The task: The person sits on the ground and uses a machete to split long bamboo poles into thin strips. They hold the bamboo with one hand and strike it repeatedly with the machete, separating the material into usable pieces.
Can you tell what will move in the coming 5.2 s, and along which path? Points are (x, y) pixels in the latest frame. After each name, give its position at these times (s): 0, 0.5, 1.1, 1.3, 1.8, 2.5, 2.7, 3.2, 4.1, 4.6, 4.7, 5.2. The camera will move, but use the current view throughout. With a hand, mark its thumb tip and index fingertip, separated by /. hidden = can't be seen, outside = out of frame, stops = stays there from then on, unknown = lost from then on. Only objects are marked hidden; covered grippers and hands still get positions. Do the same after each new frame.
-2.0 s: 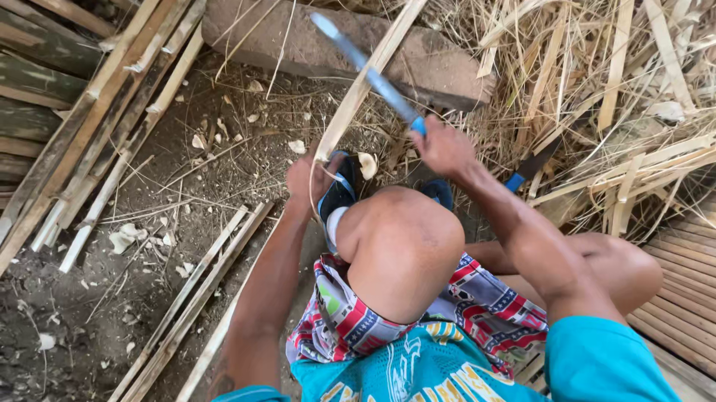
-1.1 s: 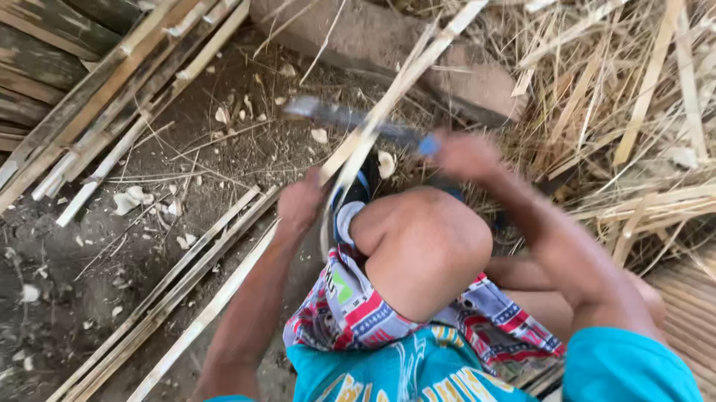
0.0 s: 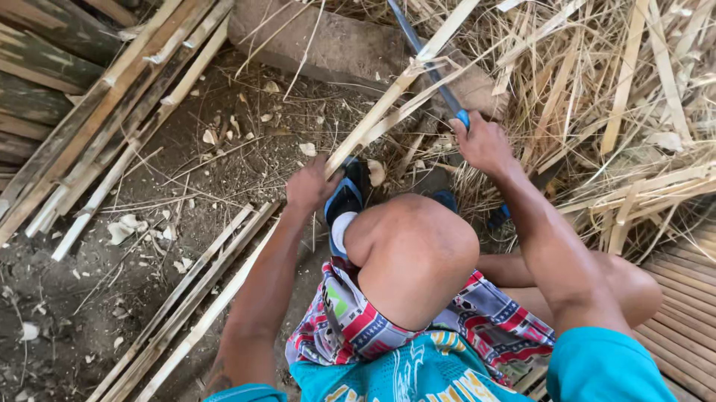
machete with blue handle: (433, 73) (418, 86) (470, 55) (407, 94) (360, 126) (387, 106) (423, 82) (368, 127) (480, 44) (426, 70) (374, 124) (473, 68)
long bamboo strip with green-yellow skin: (309, 190) (292, 201) (297, 190) (303, 197) (300, 196) (311, 192) (299, 204) (308, 197) (319, 187) (301, 210) (296, 210) (286, 212)
left hand: (342, 173)/(325, 158) (308, 205)/(292, 193) (323, 184)/(312, 165) (319, 196)/(304, 185) (315, 196)/(305, 181) (352, 159)/(335, 155) (308, 213)/(295, 198) (349, 163)/(335, 161) (366, 158)/(361, 159) (329, 196)/(322, 197) (321, 191)/(315, 196) (306, 209)/(297, 192)
right hand: (456, 121)/(469, 123) (448, 129)/(465, 133) (471, 110)/(484, 115) (436, 137)/(457, 138) (417, 148)/(435, 142) (427, 141)/(446, 138) (454, 122)/(472, 124) (435, 129)/(454, 126) (487, 84)/(509, 91) (446, 118)/(465, 118) (434, 133)/(456, 131) (481, 106)/(495, 121)

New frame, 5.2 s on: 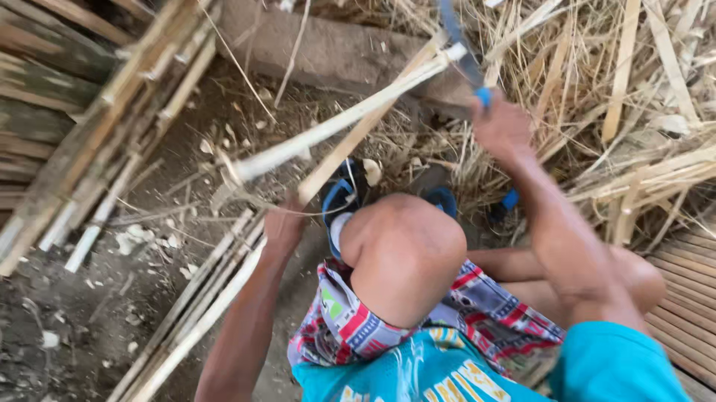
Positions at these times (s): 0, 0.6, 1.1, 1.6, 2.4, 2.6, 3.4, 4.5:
machete with blue handle: (464, 58) (379, 116) (357, 136) (378, 115) (373, 110) (370, 119) (390, 110) (446, 95)
long bamboo strip with green-yellow skin: (285, 214) (278, 231) (278, 231) (268, 207) (260, 213) (260, 213) (249, 214) (351, 120)
short pale bamboo offcut with frayed end: (336, 123) (341, 123) (341, 123) (277, 153) (250, 112) (330, 177) (302, 160) (346, 78)
left hand: (305, 210)/(295, 193) (268, 200)/(231, 191) (299, 130)/(302, 139) (288, 127)/(292, 128) (254, 149)/(253, 154) (321, 202)/(314, 185) (281, 171)/(287, 191) (351, 18)/(362, 20)
right hand: (474, 97)/(491, 111) (415, 160)/(432, 160) (405, 172)/(416, 171) (407, 160)/(425, 167) (391, 207)/(408, 205) (375, 239)/(392, 227) (388, 222)/(398, 211) (437, 149)/(441, 150)

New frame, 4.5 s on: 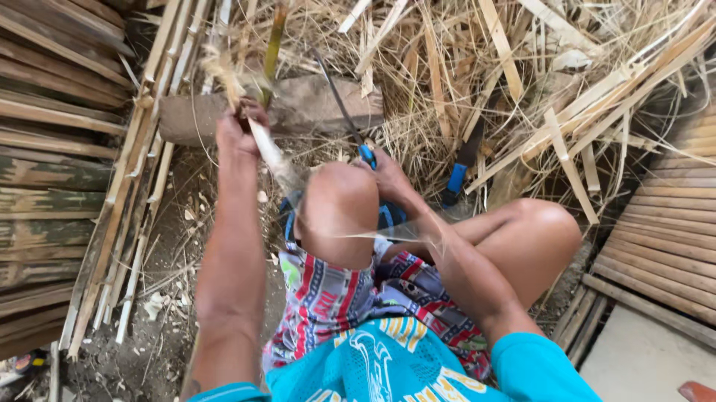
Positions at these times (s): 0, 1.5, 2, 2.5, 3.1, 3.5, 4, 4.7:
machete with blue handle: (347, 117) (392, 99) (472, 70) (384, 87) (360, 122) (284, 168) (292, 152) (342, 62)
long bamboo strip with green-yellow skin: (241, 168) (296, 53) (296, 53) (241, 213) (235, 220) (236, 222) (231, 234) (230, 249)
short pale bamboo offcut with frayed end: (260, 134) (340, 17) (621, 98) (604, 96) stops
left hand: (238, 90)/(243, 88) outside (456, 7)/outside (254, 206)/(226, 194) (274, 192)/(270, 187) (284, 181)/(281, 183) (273, 209)/(269, 207) (267, 236)/(263, 234)
right hand: (357, 164)/(367, 164) (382, 117)/(381, 126) (470, 96)/(444, 98) (390, 135)/(398, 125) (372, 166)/(377, 164) (321, 186)/(341, 173) (335, 166)/(355, 153) (359, 89)/(385, 97)

